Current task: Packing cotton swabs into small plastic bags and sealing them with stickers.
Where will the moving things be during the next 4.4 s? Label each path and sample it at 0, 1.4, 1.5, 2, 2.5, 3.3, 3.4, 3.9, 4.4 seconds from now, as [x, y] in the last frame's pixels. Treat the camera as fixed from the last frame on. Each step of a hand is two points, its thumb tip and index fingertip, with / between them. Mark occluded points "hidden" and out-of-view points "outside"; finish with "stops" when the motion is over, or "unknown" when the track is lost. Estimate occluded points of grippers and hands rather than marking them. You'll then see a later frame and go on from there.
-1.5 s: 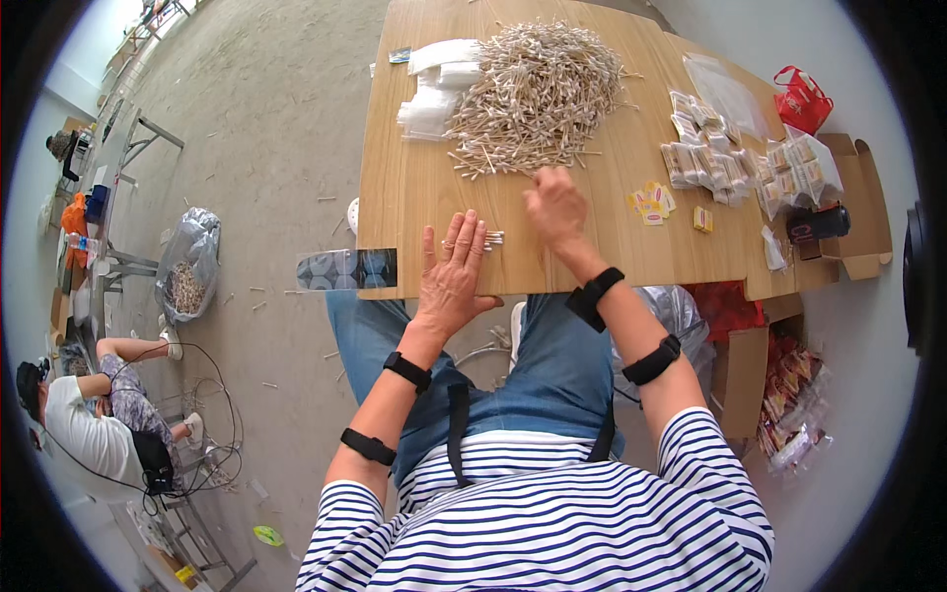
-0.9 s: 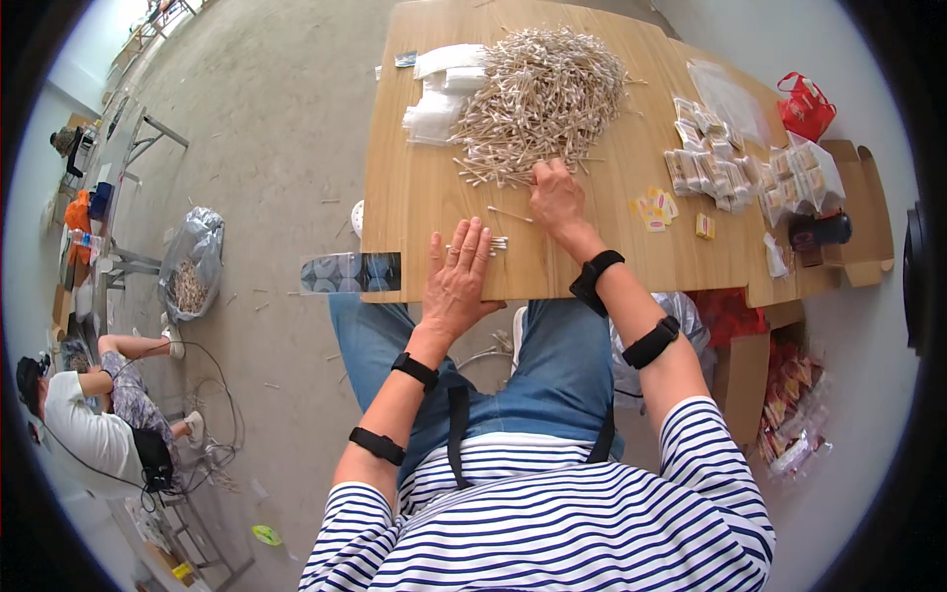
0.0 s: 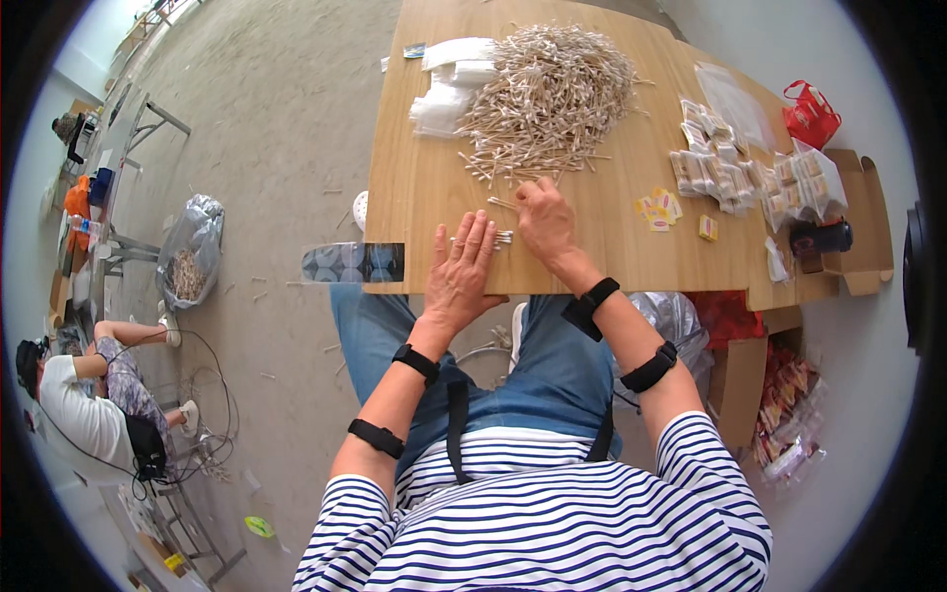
right hand: [524, 203]/[519, 198] [509, 201]/[504, 196] [514, 205]/[510, 202] [517, 201]/[517, 201] [498, 204]/[498, 203] [502, 200]/[501, 198] [505, 200]/[503, 198] [517, 176]/[514, 174] [529, 158]/[524, 159]

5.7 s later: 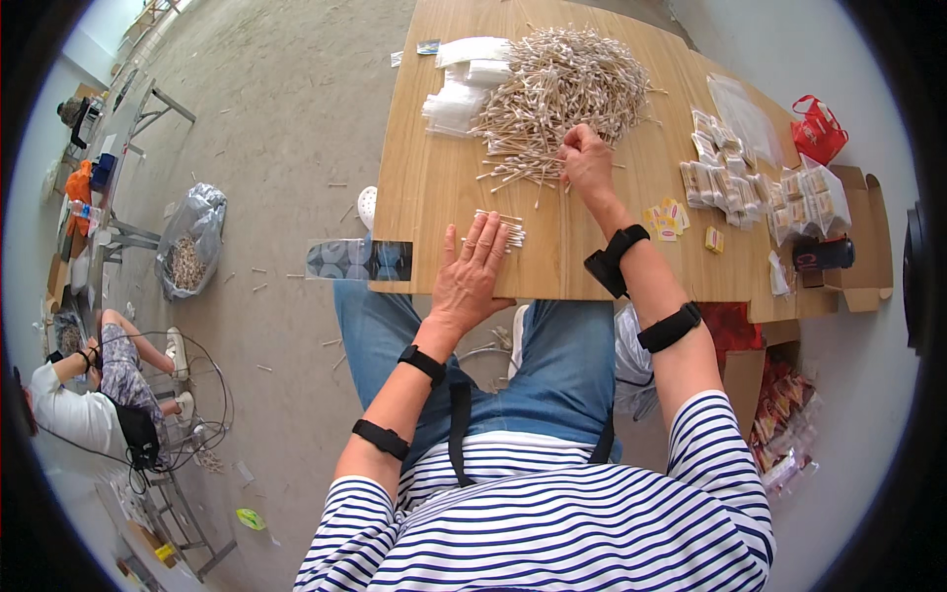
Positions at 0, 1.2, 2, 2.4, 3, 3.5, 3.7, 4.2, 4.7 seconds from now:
small row of cotton swabs: hidden [500, 232] [499, 239] [493, 240] [484, 241] [477, 242] [472, 242] [459, 240] [465, 245]
right hand: [556, 143]/[557, 140] [536, 198]/[530, 198] [502, 275]/[504, 211] [514, 306]/[509, 218] [495, 305]/[484, 222] [478, 301]/[492, 220] [468, 298]/[475, 219] [471, 301]/[474, 220] [482, 314]/[488, 218]

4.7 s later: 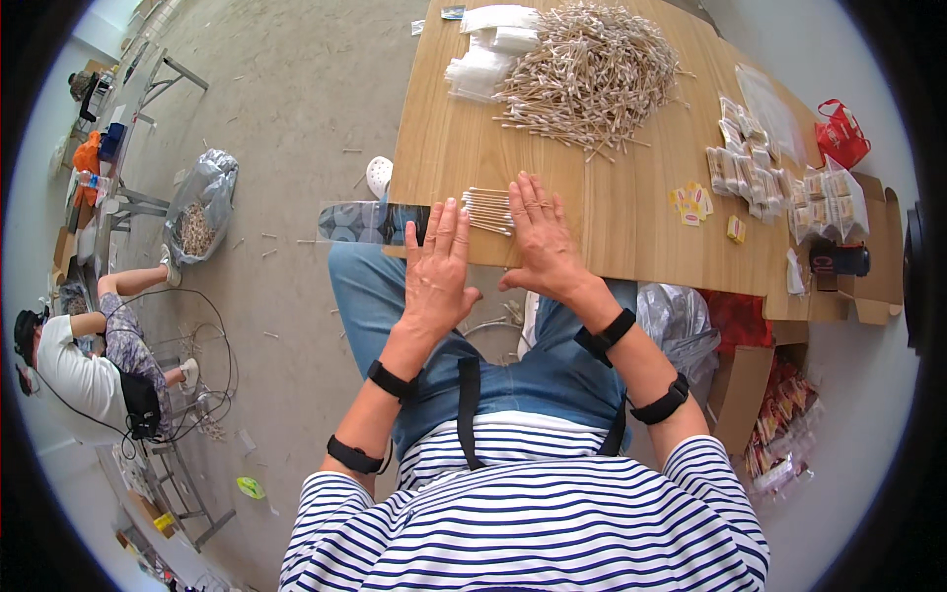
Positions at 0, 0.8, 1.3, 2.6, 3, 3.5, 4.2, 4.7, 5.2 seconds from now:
left hand: [475, 293]/[465, 212] [482, 276]/[458, 185] [487, 272]/[468, 184] [480, 289]/[471, 239] unknown

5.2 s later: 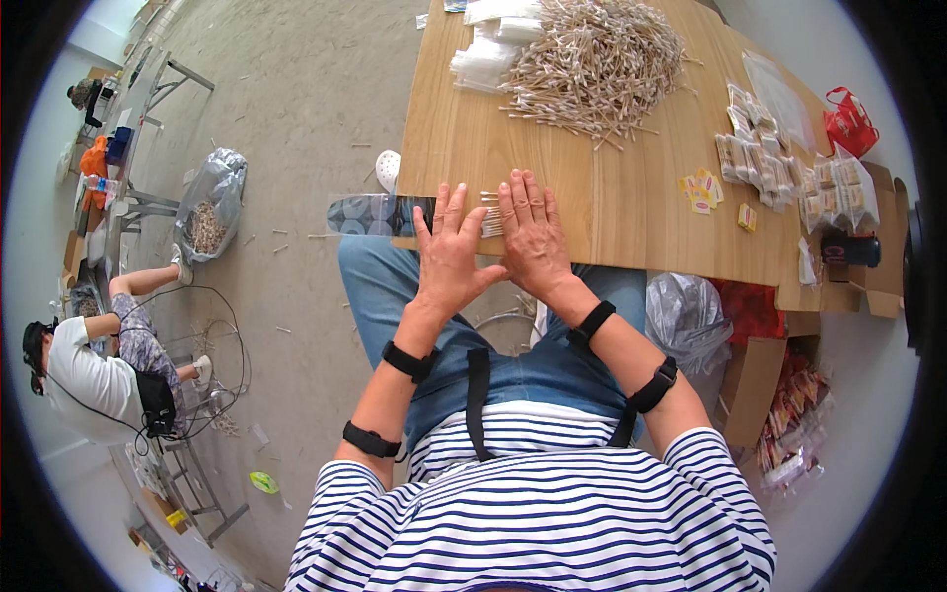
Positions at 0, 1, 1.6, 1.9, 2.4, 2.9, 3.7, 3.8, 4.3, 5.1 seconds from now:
small row of cotton swabs: [496, 215] [511, 217] [511, 214] [511, 210] [514, 213] [511, 215] hidden hidden hidden [483, 204]
left hand: [504, 272]/[484, 208] [507, 285]/[498, 195] [513, 286]/[493, 193] [517, 279]/[499, 185] [514, 273]/[502, 188] [502, 250]/[501, 189] [499, 258]/[497, 188] [494, 256]/[496, 189] [486, 246]/[485, 177] [481, 260]/[468, 179]
right hand: [503, 243]/[506, 185] [547, 109]/[544, 112] [522, 141]/[519, 143] [538, 171]/[535, 171] [579, 173]/[582, 153] [518, 267]/[515, 190] [505, 257]/[509, 187] [506, 249]/[509, 186] [503, 233]/[503, 178] unknown

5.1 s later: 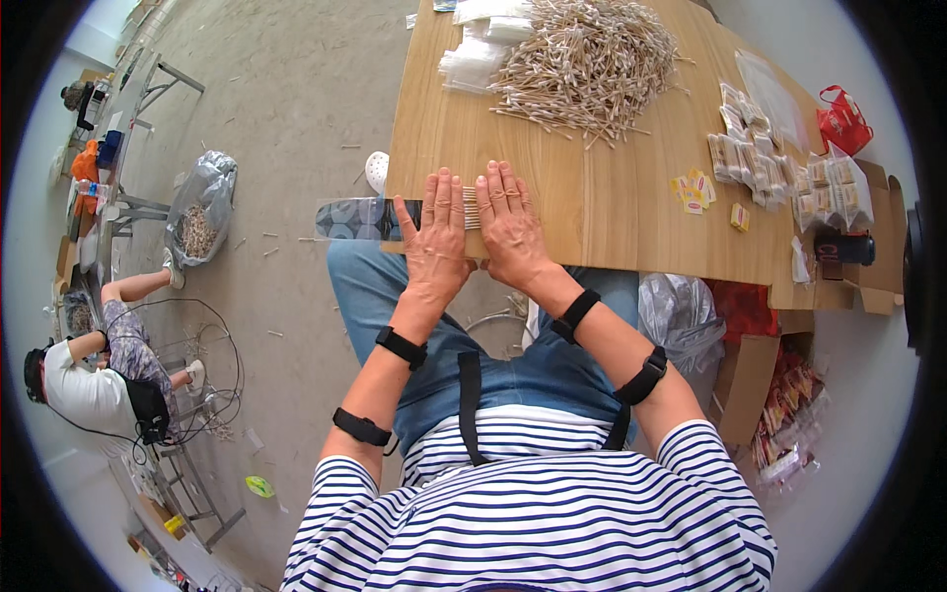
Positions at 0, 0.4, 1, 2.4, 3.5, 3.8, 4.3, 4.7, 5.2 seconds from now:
yellow label sticker: hidden hidden hidden [660, 202] [492, 213] [485, 211] [485, 212] [486, 211] [478, 208]
left hand: [471, 263]/[457, 181] [471, 259]/[464, 183] [473, 263]/[465, 187] [482, 302]/[464, 227] [481, 298]/[464, 228] [478, 296]/[461, 222] [476, 283]/[480, 213] [467, 287]/[480, 211] [472, 270]/[459, 184]

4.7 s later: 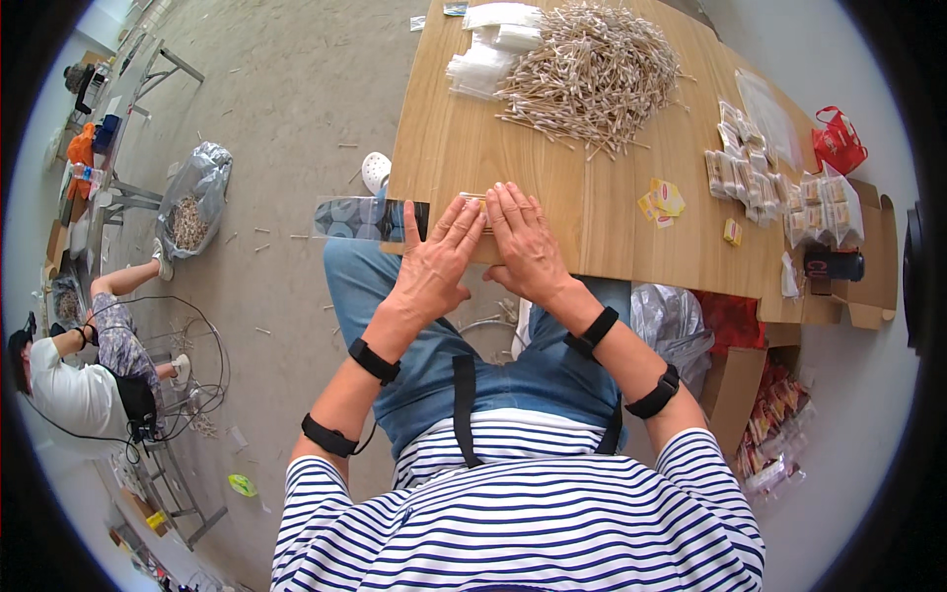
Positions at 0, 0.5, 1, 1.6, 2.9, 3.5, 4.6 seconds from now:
left hand: [463, 291]/[480, 215] [468, 274]/[461, 188] [463, 267]/[463, 190] [454, 252]/[462, 192] [472, 272]/[461, 223] [474, 268]/[460, 219] [474, 265]/[461, 208]
right hand: [490, 276]/[491, 196] [481, 275]/[492, 193] [481, 253]/[490, 192] [478, 271]/[486, 189] [481, 252]/[484, 191] stops

